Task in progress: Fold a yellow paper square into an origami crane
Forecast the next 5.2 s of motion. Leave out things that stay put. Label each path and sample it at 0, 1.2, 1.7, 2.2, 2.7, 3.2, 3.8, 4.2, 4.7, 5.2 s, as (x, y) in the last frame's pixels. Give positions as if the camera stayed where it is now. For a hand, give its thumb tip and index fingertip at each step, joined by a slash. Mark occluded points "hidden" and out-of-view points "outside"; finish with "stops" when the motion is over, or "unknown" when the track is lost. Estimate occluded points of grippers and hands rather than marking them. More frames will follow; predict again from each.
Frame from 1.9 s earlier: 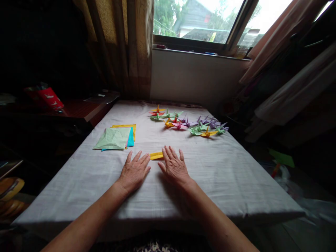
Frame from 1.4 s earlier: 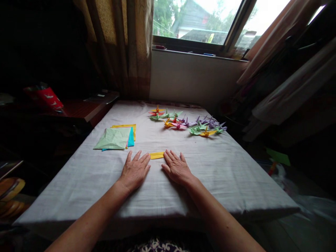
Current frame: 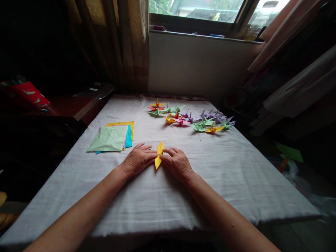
left hand: (155, 160)/(160, 157) (158, 151)/(156, 152) (158, 151)/(156, 151) (158, 151)/(157, 149) (159, 153)/(159, 151) (159, 152)/(158, 151) (158, 152)/(160, 151) (158, 151)/(159, 149) (155, 147)/(156, 149) (158, 150)/(158, 147)
right hand: (161, 160)/(159, 157) (164, 150)/(164, 144) (163, 152)/(162, 148) (162, 152)/(162, 151) (161, 152)/(161, 151) (164, 152)/(163, 148) (165, 153)/(162, 148) (164, 154)/(160, 145) (164, 151)/(162, 139) (163, 151)/(164, 140)

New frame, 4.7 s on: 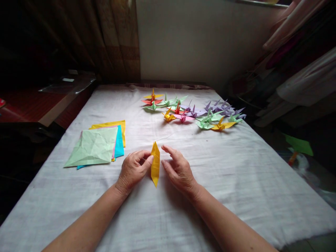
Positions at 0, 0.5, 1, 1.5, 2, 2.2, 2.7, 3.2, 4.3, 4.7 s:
yellow folded origami paper: (155, 164) (158, 167) (160, 167) (161, 166) (161, 164) (160, 157) stops
left hand: (153, 157)/(154, 157) (156, 161)/(157, 154) (152, 166)/(160, 163) (154, 168)/(160, 163) (156, 168)/(159, 167) (156, 165)/(159, 164) (157, 161)/(157, 154) (158, 161)/(157, 153) (156, 161)/(157, 153) (154, 159)/(154, 152)
right hand: (165, 161)/(161, 146) (163, 161)/(163, 146) (165, 159)/(161, 151) (165, 168)/(161, 165) (164, 168)/(161, 165) (164, 164)/(163, 165) (164, 160)/(165, 164) (164, 159)/(165, 163) (163, 160)/(160, 157) (163, 160)/(161, 157)

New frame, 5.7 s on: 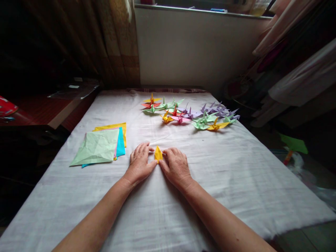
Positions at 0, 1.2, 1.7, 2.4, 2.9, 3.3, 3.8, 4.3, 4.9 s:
yellow folded origami paper: (158, 155) (161, 150) (161, 150) (155, 160) (154, 162) (156, 153) stops
left hand: (153, 160)/(154, 152) (154, 157)/(152, 148) (159, 157)/(153, 150) (160, 155)/(157, 160) (160, 156)/(156, 160) (165, 159)/(161, 162) (162, 160)/(163, 157) (161, 159)/(163, 154) (161, 158)/(161, 153)
right hand: (161, 160)/(162, 155) (164, 157)/(164, 152) (164, 156)/(166, 149) (160, 162)/(159, 164) (159, 162)/(159, 168) (162, 157)/(163, 168) (163, 156)/(164, 167) (161, 157)/(161, 166) (160, 160)/(157, 156)

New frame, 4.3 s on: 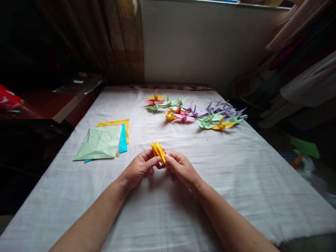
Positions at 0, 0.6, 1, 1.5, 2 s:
left hand: (163, 159)/(165, 153) (164, 158)/(163, 152) (163, 154)/(160, 152) (165, 159)/(161, 155) (155, 156)/(151, 143)
right hand: (164, 156)/(163, 165) (163, 159)/(159, 155) (166, 157)/(160, 152) (166, 158)/(164, 160) (167, 159)/(166, 157)

